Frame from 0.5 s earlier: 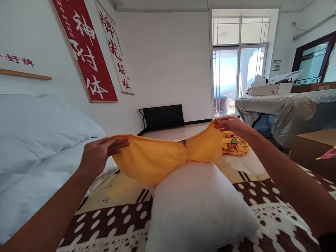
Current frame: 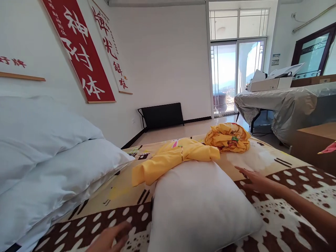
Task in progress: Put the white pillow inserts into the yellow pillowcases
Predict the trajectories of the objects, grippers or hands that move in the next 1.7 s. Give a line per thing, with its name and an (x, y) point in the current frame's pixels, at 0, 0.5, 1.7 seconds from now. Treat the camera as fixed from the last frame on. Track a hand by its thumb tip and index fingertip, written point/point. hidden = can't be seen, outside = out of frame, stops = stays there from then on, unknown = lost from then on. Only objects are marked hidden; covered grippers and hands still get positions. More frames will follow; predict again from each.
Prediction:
white pillow insert with navy patch: (202, 206) (188, 157) (180, 169)
right hand: (245, 185)/(234, 170) (232, 149)/(229, 146) (193, 176)/(193, 184)

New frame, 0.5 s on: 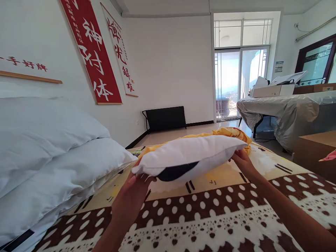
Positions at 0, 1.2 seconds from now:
white pillow insert with navy patch: (189, 157) (181, 169)
left hand: (136, 174)/(145, 159) (188, 176)/(188, 185)
right hand: (231, 153)/(229, 150) (193, 177)/(193, 185)

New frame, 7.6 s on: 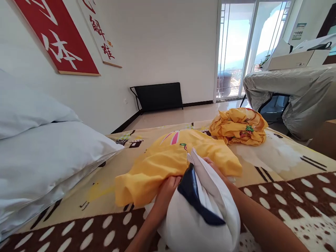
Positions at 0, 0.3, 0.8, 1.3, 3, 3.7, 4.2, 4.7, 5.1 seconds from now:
yellow pillowcase with carrot print: hidden (177, 152) (181, 147) (184, 146) (184, 151) (179, 146) (189, 153) (186, 163) (186, 163)
white pillow insert with navy patch: (200, 206) (200, 209) (202, 208) (205, 207) (191, 202) (188, 196) (195, 198) (193, 212) (190, 214)
right hand: (192, 159)/(202, 167) (195, 172)/(206, 177) (196, 182)/(206, 184) (198, 186)/(208, 186) (202, 151)/(197, 143) (193, 177)/(187, 154) (210, 161)/(206, 154) (185, 213)/(172, 188) (160, 227)/(151, 212)

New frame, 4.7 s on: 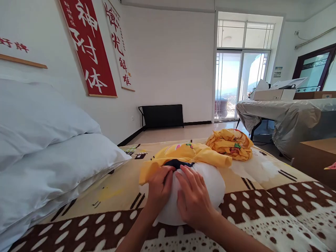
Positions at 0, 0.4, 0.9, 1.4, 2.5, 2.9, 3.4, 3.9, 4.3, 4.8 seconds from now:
yellow pillowcase with carrot print: (184, 154) (184, 154) (184, 154) (184, 154) (189, 156) (186, 153) (183, 154) (194, 150) (205, 143) (211, 139)
white pillow insert with navy patch: (189, 190) (188, 194) (190, 193) (190, 194) (190, 193) (189, 188) (194, 182) (209, 186) (223, 181) (232, 173)
left hand: (172, 173)/(176, 171) (153, 175)/(157, 175) (157, 179)/(155, 183) (159, 173)/(159, 187) (180, 175)/(178, 179) (175, 161)/(170, 165) (172, 172)/(175, 167) (179, 175)/(183, 164) (198, 164)/(202, 158) (205, 153)/(207, 155)
right hand: (184, 189)/(178, 172) (168, 201)/(164, 189) (175, 202)/(170, 192) (170, 222)/(170, 205) (165, 223)/(158, 206) (170, 188)/(173, 175) (170, 167)/(168, 159) (211, 167)/(212, 169) (233, 174)/(232, 166) (214, 175)/(214, 160)

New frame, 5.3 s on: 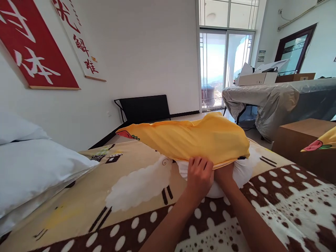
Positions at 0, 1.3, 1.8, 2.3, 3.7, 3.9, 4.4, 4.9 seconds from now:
yellow pillowcase with carrot print: (194, 140) (189, 133) (150, 181) (115, 177) (140, 164) (123, 168) (134, 178) (142, 169)
white pillow insert with navy patch: hidden (230, 165) (227, 175) (184, 159) (189, 190) (185, 175) (178, 157) (175, 149)
left hand: (207, 166)/(210, 172) (204, 148)/(206, 151) (224, 177)/(227, 198) (156, 144)/(154, 148) (211, 162)/(209, 165) (191, 149)/(188, 152) (191, 187)/(190, 185) (172, 160)/(174, 161)

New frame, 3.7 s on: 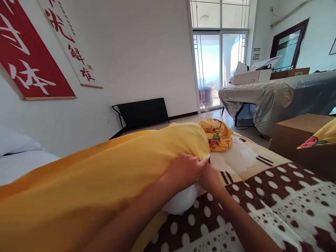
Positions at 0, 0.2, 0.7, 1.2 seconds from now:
yellow pillowcase with carrot print: (126, 175) (109, 179) (125, 187) (133, 177)
white pillow insert with navy patch: (184, 196) (179, 181) (171, 163) (168, 154)
left hand: (202, 168)/(200, 170) (183, 155)/(180, 158) (184, 194)/(184, 191) (166, 166)/(168, 167)
right hand: (195, 170)/(197, 164) (191, 169)/(196, 161) (193, 168)/(196, 159) (188, 172)/(188, 157)

